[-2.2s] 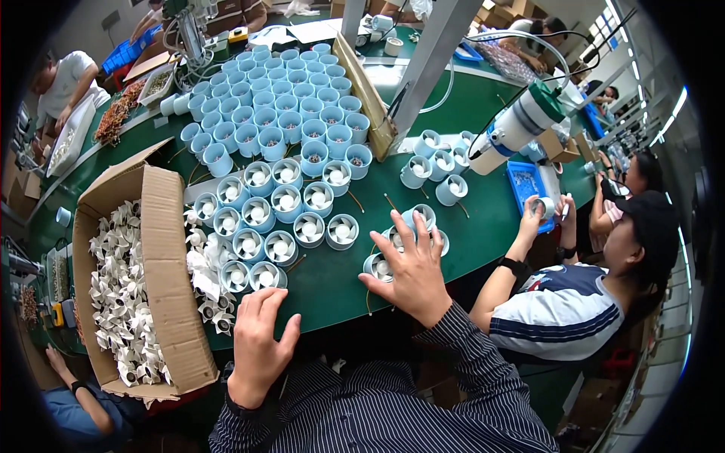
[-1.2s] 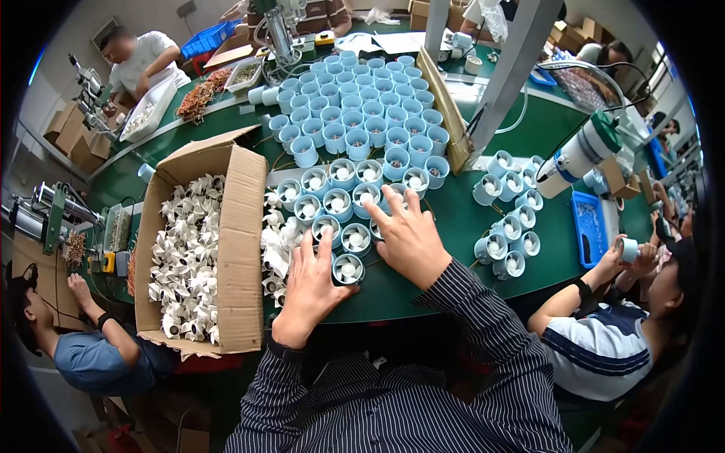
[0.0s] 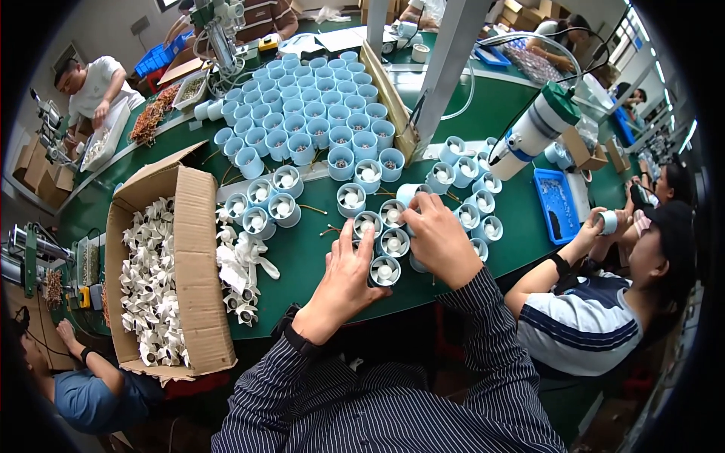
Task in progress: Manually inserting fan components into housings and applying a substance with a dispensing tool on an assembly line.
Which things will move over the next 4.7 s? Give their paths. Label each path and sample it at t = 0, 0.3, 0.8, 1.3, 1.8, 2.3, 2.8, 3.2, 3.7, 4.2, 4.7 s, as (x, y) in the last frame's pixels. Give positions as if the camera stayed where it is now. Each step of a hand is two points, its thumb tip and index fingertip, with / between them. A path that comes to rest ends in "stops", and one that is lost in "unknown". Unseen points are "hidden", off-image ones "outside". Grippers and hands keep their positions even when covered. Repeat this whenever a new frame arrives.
blue housing with white fan: (384, 271) (386, 273) (395, 271) (448, 251) (483, 239) (490, 243) stops
blue housing with white fan: (394, 243) (395, 242) (404, 242) (453, 222) (482, 212) stops
blue housing with white fan: (367, 225) (364, 224) (379, 224) (427, 208) (459, 200) (459, 206) stops
blue housing with white fan: (401, 227) (417, 225) (423, 224) (461, 202) hidden hidden hidden hidden hidden hidden hidden
blue housing with white fan: (420, 259) (421, 259) (428, 258) (470, 239) (501, 226) (500, 223) hidden hidden hidden hidden hidden
blue housing with white fan: (415, 197) (417, 174) (417, 174) (417, 174) (417, 174) (417, 174) (417, 174) (417, 174) (417, 174) (442, 161) (450, 158)
blue housing with white fan: (393, 213) (393, 209) (393, 209) (434, 188) (452, 176) stops
blue housing with white fan: (351, 198) (353, 199) (353, 199) (353, 199) (353, 199) (353, 199) (353, 199) (358, 200) (384, 214) (425, 202) (429, 202)
blue housing with white fan: (367, 173) (367, 173) (367, 173) (367, 173) (367, 173) (367, 173) (367, 173) (370, 174) (394, 191) (429, 180) (432, 176)
cluster of blue housings with white fans: (476, 226) (476, 226) (476, 226) (493, 224) (512, 212) (510, 211) hidden hidden hidden hidden hidden
left hand: (384, 295)/(372, 226) (367, 296)/(354, 224) (389, 295)/(381, 216) (434, 270)/(426, 203) (465, 255)/(461, 198) (408, 263)/(404, 216) (363, 232)/(337, 188) (376, 216)/(362, 169) (397, 226)/(388, 183) (441, 213)/(427, 173) (431, 220)/(420, 176)
right hand: (420, 233)/(406, 219) (419, 238)/(408, 212) (445, 286)/(491, 243) (463, 257)/(502, 226) (483, 259)/(515, 232) (524, 192)/(532, 178) (451, 136)/(456, 124) (461, 154)/(471, 147) (509, 145)/(508, 138) (476, 263)/(475, 258) (453, 272)/(455, 259)

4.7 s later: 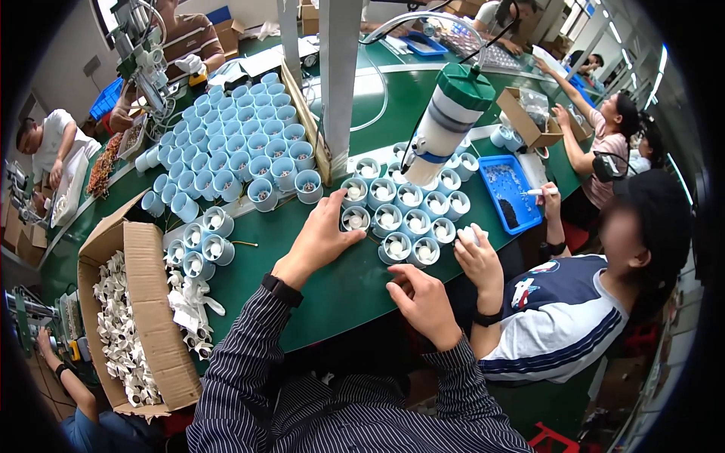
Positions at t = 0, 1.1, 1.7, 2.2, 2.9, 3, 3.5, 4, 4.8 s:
blue housing with white fan: (355, 220) (384, 216) (387, 217) (387, 217) (387, 217) (387, 217) hidden hidden hidden
blue housing with white fan: (355, 191) (366, 194) (368, 196) (368, 196) (368, 196) (368, 196) hidden hidden hidden
blue housing with white fan: (216, 249) (216, 249) (220, 248) (284, 253) (308, 254) (315, 254) (387, 258) hidden hidden
blue housing with white fan: (197, 266) (197, 266) (202, 267) (238, 275) (301, 285) (312, 285) hidden hidden hidden
blue housing with white fan: (177, 253) (177, 253) (165, 249) (207, 261) (276, 277) (286, 283) (368, 272) (373, 245) (380, 245)
blue housing with white fan: (195, 236) (195, 236) (193, 236) (257, 239) (281, 246) (288, 252) hidden hidden hidden
blue housing with white fan: (217, 222) (217, 222) (217, 222) (263, 217) (267, 223) (291, 224) (354, 206) (364, 209) (364, 209)
left hand: (362, 236)/(345, 192) (383, 237)/(368, 192) (212, 236)/(187, 222) (283, 249)/(257, 221) (280, 224)/(263, 204) (290, 238)/(281, 220) (361, 222)/(342, 203) (361, 228)/(342, 208) (372, 263)/(359, 241)
right hand: (391, 287)/(392, 273) (426, 259)/(438, 265) (363, 291)/(370, 290) (340, 292)/(342, 275) (301, 301)/(316, 244) (306, 304)/(322, 247) (369, 296)/(396, 247) (396, 275)/(433, 241) (417, 256)/(478, 232)

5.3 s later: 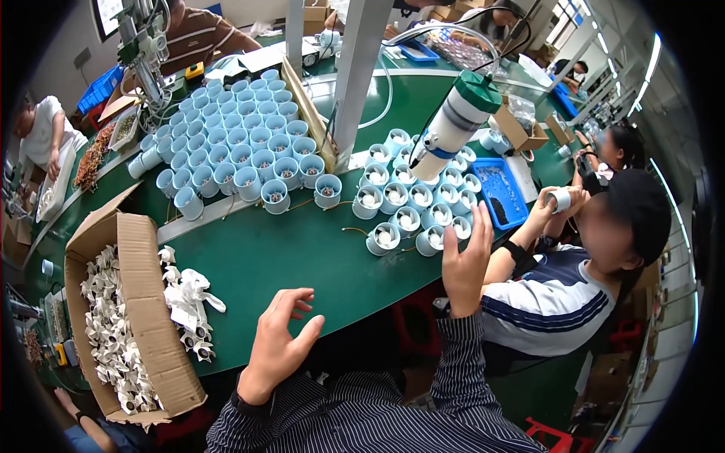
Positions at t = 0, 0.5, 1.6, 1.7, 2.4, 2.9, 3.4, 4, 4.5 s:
blue housing with bare motor: (275, 196) (275, 196) (275, 196) (275, 196) (275, 196) (275, 196) (275, 196) (283, 235) (305, 264)
blue housing with bare motor: (188, 204) (188, 204) (188, 204) (188, 204) (188, 204) (188, 204) (198, 198) (211, 224) (195, 275)
blue housing with bare motor: hidden hidden hidden hidden (226, 192) (226, 192) (226, 192) (232, 248) (239, 291)
left hand: (320, 322)/(312, 293) (282, 358)/(278, 340) (273, 351)/(272, 337) (273, 350)/(272, 337) (284, 357)/(276, 336) (262, 293)/(247, 263) (213, 203)/(197, 186) (236, 227)/(235, 194) (250, 218)/(247, 196)
right hand: (444, 227)/(474, 203) (445, 121)/(449, 115) (396, 143)/(395, 145) (398, 140)/(396, 141) (314, 223)/(312, 211) (279, 143)/(282, 136) (277, 152)/(284, 154) (284, 211)/(294, 211) (272, 217)/(276, 216)

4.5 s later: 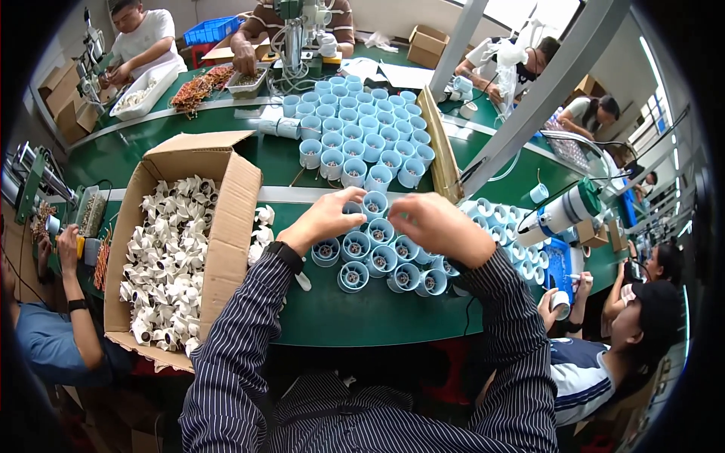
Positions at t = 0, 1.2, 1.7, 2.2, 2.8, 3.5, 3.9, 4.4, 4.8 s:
blue housing with bare motor: hidden (391, 211) (414, 209) (394, 228) hidden hidden hidden hidden hidden
blue housing with bare motor: hidden (353, 176) (352, 193) (328, 203) hidden hidden hidden hidden hidden
blue housing with bare motor: hidden hidden (363, 165) (363, 165) (378, 172) (377, 199) (381, 203) hidden hidden
left hand: (364, 218)/(364, 197) (352, 166)/(356, 142) (345, 191)/(357, 179) (319, 201)/(326, 193) (369, 172)/(374, 156) (370, 196)/(384, 191) (365, 204)/(389, 196) (355, 173)/(363, 159) (367, 169)/(373, 155)
right hand: (395, 227)/(395, 227) (404, 208)/(404, 199) (408, 216)/(411, 208) (408, 170)/(400, 164) (404, 208)/(393, 204) (400, 234)/(388, 232) (407, 189)/(400, 181) (371, 169)/(369, 157) (399, 177)/(393, 176)

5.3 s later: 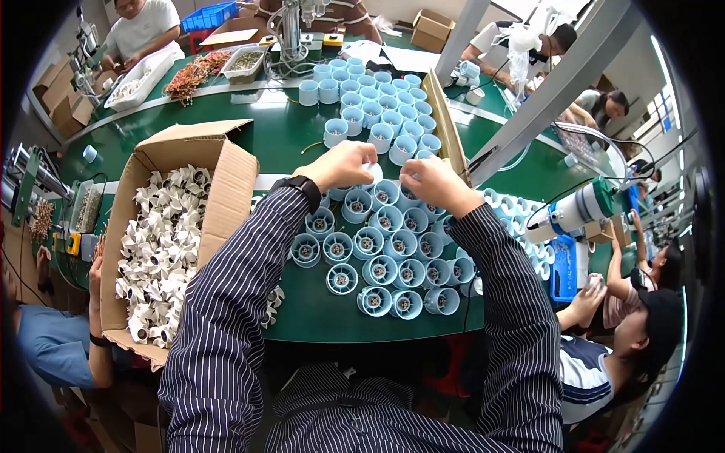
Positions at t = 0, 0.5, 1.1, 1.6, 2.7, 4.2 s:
blue housing with bare motor: (335, 133) (335, 133) (360, 172) (356, 175) (337, 203) hidden
left hand: (372, 177)/(374, 165) (367, 175)/(371, 161) (366, 165)/(359, 160) (355, 176)/(359, 168) (337, 189)/(343, 178) (311, 224)/(323, 211)
right hand: (406, 180)/(407, 182) (395, 184)/(397, 185) (405, 174)/(407, 174) (411, 186)/(419, 184) (407, 201)/(397, 194) (464, 286)/(459, 270)

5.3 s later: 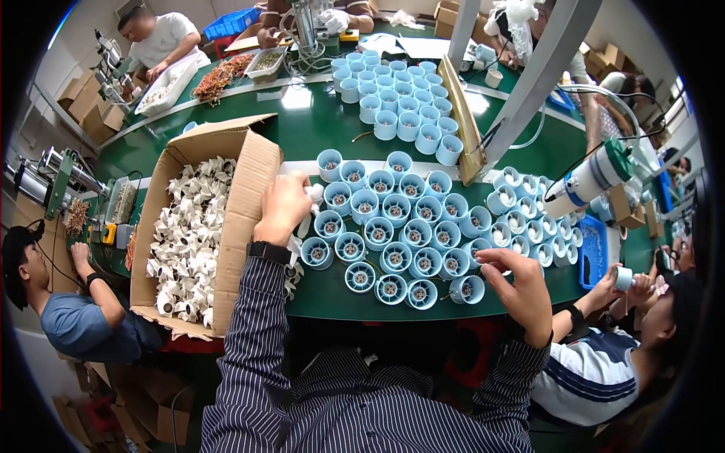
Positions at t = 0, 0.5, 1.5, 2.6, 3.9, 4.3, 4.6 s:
white dispensing tool with green cap: (588, 180) (588, 180) (569, 214) (541, 222) (534, 220) stops
left hand: (304, 195)/(301, 187) (319, 168)/(324, 162) (305, 217)/(308, 203) (340, 314)/(341, 312) stops
right hand: (487, 270)/(482, 255) (516, 251)/(515, 243) (538, 224)/(549, 205) (513, 240)/(525, 208) (509, 234)/(522, 203) stops

